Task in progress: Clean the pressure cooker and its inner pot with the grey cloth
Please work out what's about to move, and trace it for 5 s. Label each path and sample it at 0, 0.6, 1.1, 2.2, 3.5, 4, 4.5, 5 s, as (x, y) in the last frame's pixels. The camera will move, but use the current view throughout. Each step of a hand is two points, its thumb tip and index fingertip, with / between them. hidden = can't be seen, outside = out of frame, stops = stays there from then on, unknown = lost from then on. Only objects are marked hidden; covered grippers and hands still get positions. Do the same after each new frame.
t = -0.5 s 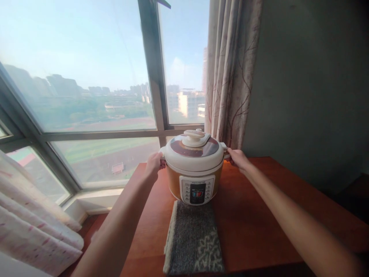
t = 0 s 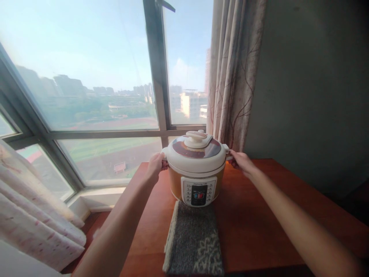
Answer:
grey patterned cloth: (193, 239) (193, 239) (191, 236) (206, 236) (211, 145) (211, 135) (214, 139) (215, 153)
left hand: (167, 155)/(166, 159) (167, 174)/(167, 172) (173, 197)/(173, 190) (173, 198)/(173, 193) (172, 143)/(175, 143) (171, 144)/(173, 141) stops
right hand: (227, 149)/(229, 158) (235, 170)/(234, 167) (180, 275)/(180, 233) (212, 233)/(205, 227) (209, 157)/(208, 142) (212, 141)/(212, 138) (216, 147)/(213, 139) (214, 169)/(208, 150)

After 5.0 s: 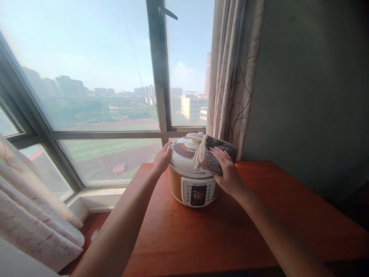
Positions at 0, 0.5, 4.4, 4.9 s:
grey patterned cloth: (214, 155) (210, 142) (199, 175) (182, 154)
right hand: (213, 170)/(207, 151) (214, 147)/(210, 140) (188, 198)/(183, 170) (167, 161)/(165, 160)

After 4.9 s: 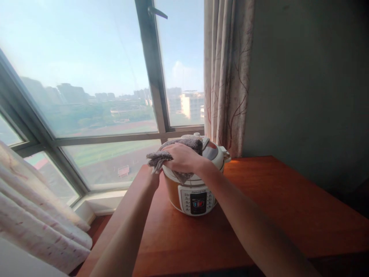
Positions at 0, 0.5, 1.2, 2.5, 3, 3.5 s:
grey patterned cloth: (178, 154) (192, 166) (192, 160) (202, 177) (166, 152) (183, 173)
right hand: (163, 162)/(161, 161) (192, 188)/(180, 165) (187, 174)/(182, 153) (198, 196)/(191, 172) (157, 162)/(159, 157) (180, 195)/(171, 170)

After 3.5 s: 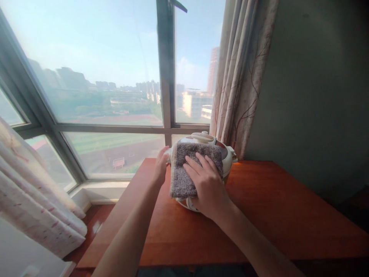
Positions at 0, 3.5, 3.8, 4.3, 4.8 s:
grey patterned cloth: (194, 168) (221, 145) (223, 163) (223, 147) (219, 146)
left hand: (169, 154)/(169, 147) (171, 146)/(176, 143) stops
right hand: (190, 189)/(183, 164) (223, 152)/(218, 143) (224, 182)/(215, 159) (229, 154)/(224, 141) (228, 152)/(213, 142)

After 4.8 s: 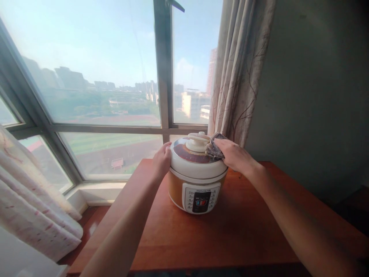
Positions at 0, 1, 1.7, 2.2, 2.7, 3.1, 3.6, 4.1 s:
grey patterned cloth: (216, 147) (215, 147) (214, 156) (223, 155) (215, 136) (220, 140) (232, 150) (220, 182)
right hand: (225, 153)/(210, 143) (221, 153)/(208, 141) (212, 172)/(198, 152) (224, 166)/(216, 147) (208, 135)/(207, 136) (213, 138)/(214, 143) (232, 149)/(229, 143) (217, 202)/(221, 179)

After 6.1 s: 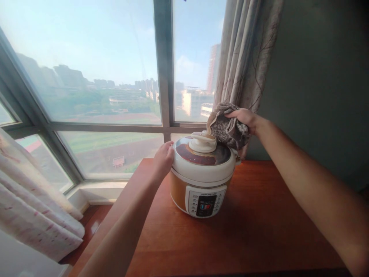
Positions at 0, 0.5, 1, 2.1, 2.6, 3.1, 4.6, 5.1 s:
grey patterned cloth: (228, 126) (188, 129) (162, 115) (186, 131) (202, 126) (211, 127) hidden (177, 136)
left hand: (172, 148)/(176, 143) (181, 106)/(196, 113) (167, 117)/(167, 111) (187, 139)/(189, 135) (206, 129)/(204, 132) (208, 127)/(208, 131) unknown
right hand: (223, 113)/(219, 113) (183, 123)/(177, 120) (198, 132)/(196, 134) (211, 146)/(209, 143) (213, 145)/(208, 142) (215, 146)/(208, 143) (217, 147)/(209, 142) (217, 148)/(209, 142)

